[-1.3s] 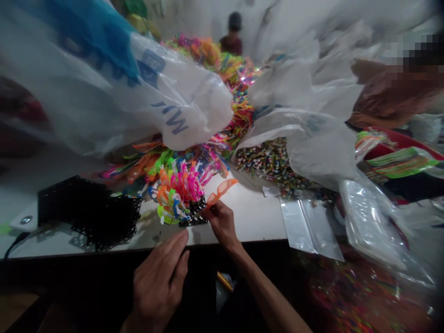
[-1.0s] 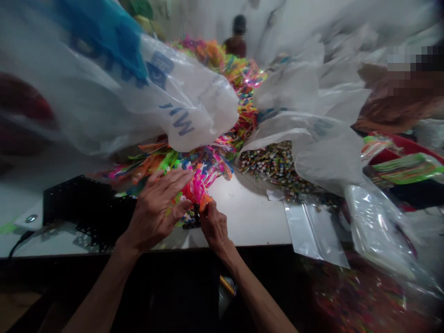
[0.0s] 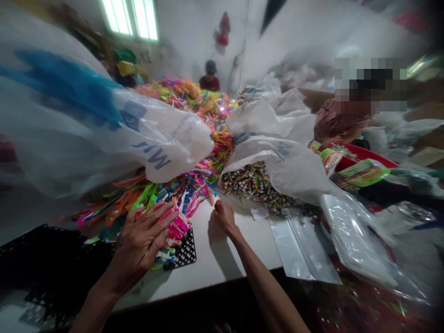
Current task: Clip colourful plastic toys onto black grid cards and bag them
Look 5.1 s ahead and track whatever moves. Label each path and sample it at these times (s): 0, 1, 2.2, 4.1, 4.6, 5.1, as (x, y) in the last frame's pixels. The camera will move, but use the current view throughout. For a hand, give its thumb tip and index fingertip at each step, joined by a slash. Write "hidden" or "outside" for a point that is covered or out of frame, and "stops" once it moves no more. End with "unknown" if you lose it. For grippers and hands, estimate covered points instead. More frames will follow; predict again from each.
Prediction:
blue toy glasses: (210, 195) (219, 220) (204, 230) hidden hidden hidden
orange toy glasses: hidden (206, 219) (206, 219) (202, 217) (187, 227) (184, 225)
left hand: (166, 232)/(179, 212) (168, 232)/(181, 213) (170, 229)/(182, 212) (173, 230)/(182, 216) stops
right hand: (218, 209)/(214, 209) (232, 206)/(226, 207) (186, 249)/(187, 255) (193, 231)/(192, 234) (197, 227)/(193, 224) (222, 202)/(217, 204)

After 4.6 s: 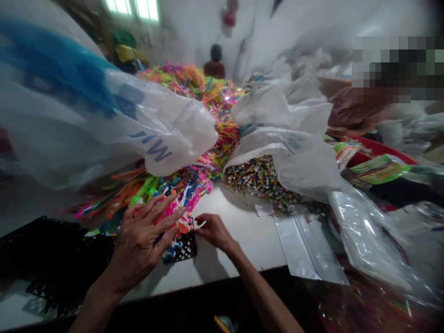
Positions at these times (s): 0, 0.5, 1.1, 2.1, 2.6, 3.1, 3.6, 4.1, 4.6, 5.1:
pink toy glasses: hidden (205, 201) (200, 204) (182, 229) hidden hidden hidden hidden hidden hidden
pink toy glasses: hidden hidden (204, 204) (204, 204) (205, 212) (209, 226) (205, 225) (206, 207) (187, 230) hidden
right hand: (200, 222)/(196, 218) (226, 196)/(221, 198) (207, 235)/(211, 233) (189, 239)/(186, 238) (223, 208)/(221, 210) (224, 232)/(229, 236) (218, 242)/(214, 239) (196, 235)/(195, 223) (191, 243)/(188, 221) (211, 186)/(209, 180)

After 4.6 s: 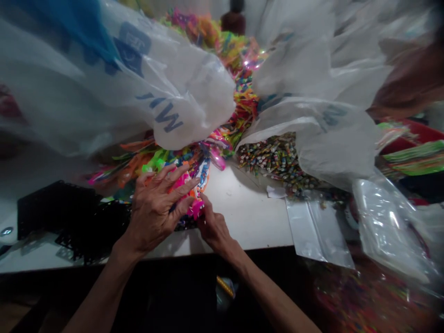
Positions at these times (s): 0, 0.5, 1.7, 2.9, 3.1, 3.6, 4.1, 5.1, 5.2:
pink toy glasses: (217, 158) (219, 155) (225, 172) (174, 240) (183, 223) hidden hidden hidden hidden
blue toy glasses: hidden hidden hidden hidden hidden hidden hidden (219, 187) (223, 202)
left hand: (192, 202)/(199, 182) (190, 199)/(198, 181) (189, 199)/(197, 179) (189, 226)/(196, 185) (177, 231)/(194, 189) (183, 202)/(198, 185) stops
right hand: (200, 220)/(197, 199) (221, 166)/(220, 160) (241, 180)/(241, 181) (192, 230)/(187, 223) (192, 228)/(188, 224) (199, 227)/(194, 228) (216, 161)/(208, 158) (211, 209)/(209, 209) (209, 208)/(207, 210)

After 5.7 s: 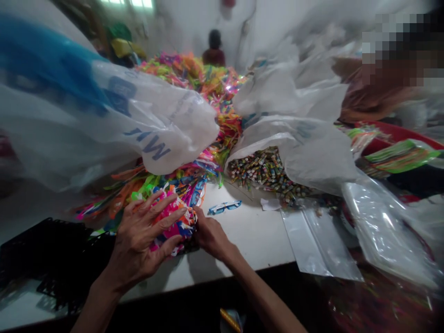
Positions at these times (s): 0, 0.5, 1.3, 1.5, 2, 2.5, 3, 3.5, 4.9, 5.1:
blue toy glasses: hidden (192, 181) (207, 213) (195, 228) (189, 231) (188, 231) hidden hidden hidden hidden
left hand: (178, 236)/(187, 210) (171, 229)/(183, 209) (173, 227)/(185, 208) (174, 227)/(186, 207) (185, 247)/(186, 210) (181, 236)/(189, 213) (180, 232)/(193, 210) stops
right hand: (198, 231)/(191, 209) (211, 182)/(204, 181) (220, 226)/(221, 227) (202, 244)/(200, 244) (194, 249)/(189, 243) (187, 252)/(181, 248) (191, 250)/(184, 247) (193, 245)/(193, 247) (228, 194)/(224, 199) unknown

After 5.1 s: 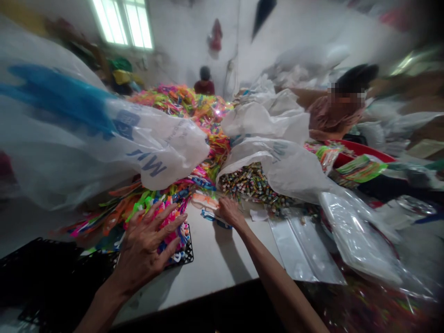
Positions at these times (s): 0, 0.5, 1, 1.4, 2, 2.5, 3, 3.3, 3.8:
orange toy glasses: (205, 204) (208, 217) (185, 237) (185, 241) hidden hidden hidden hidden hidden
blue toy glasses: hidden (202, 184) (202, 184) (202, 184) (200, 180) (201, 226) (200, 232) (200, 232) (206, 218)
left hand: (175, 238)/(184, 216) (176, 237)/(187, 216) (183, 242)/(186, 215) (182, 242)/(186, 214) (176, 231)/(185, 212) (178, 234)/(184, 213) stops

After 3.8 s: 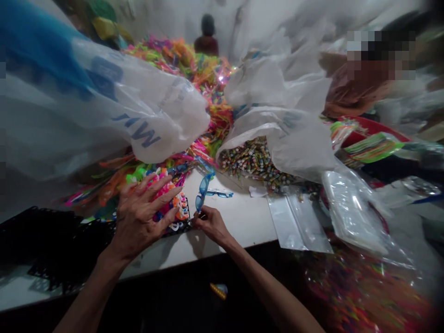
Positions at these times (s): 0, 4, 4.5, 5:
clear plastic zip bag: (298, 221) (298, 221) (310, 222) (313, 237)
right hand: (195, 221)/(196, 222) (264, 221)/(278, 216) (277, 216)/(279, 210) (312, 193)/(304, 195)

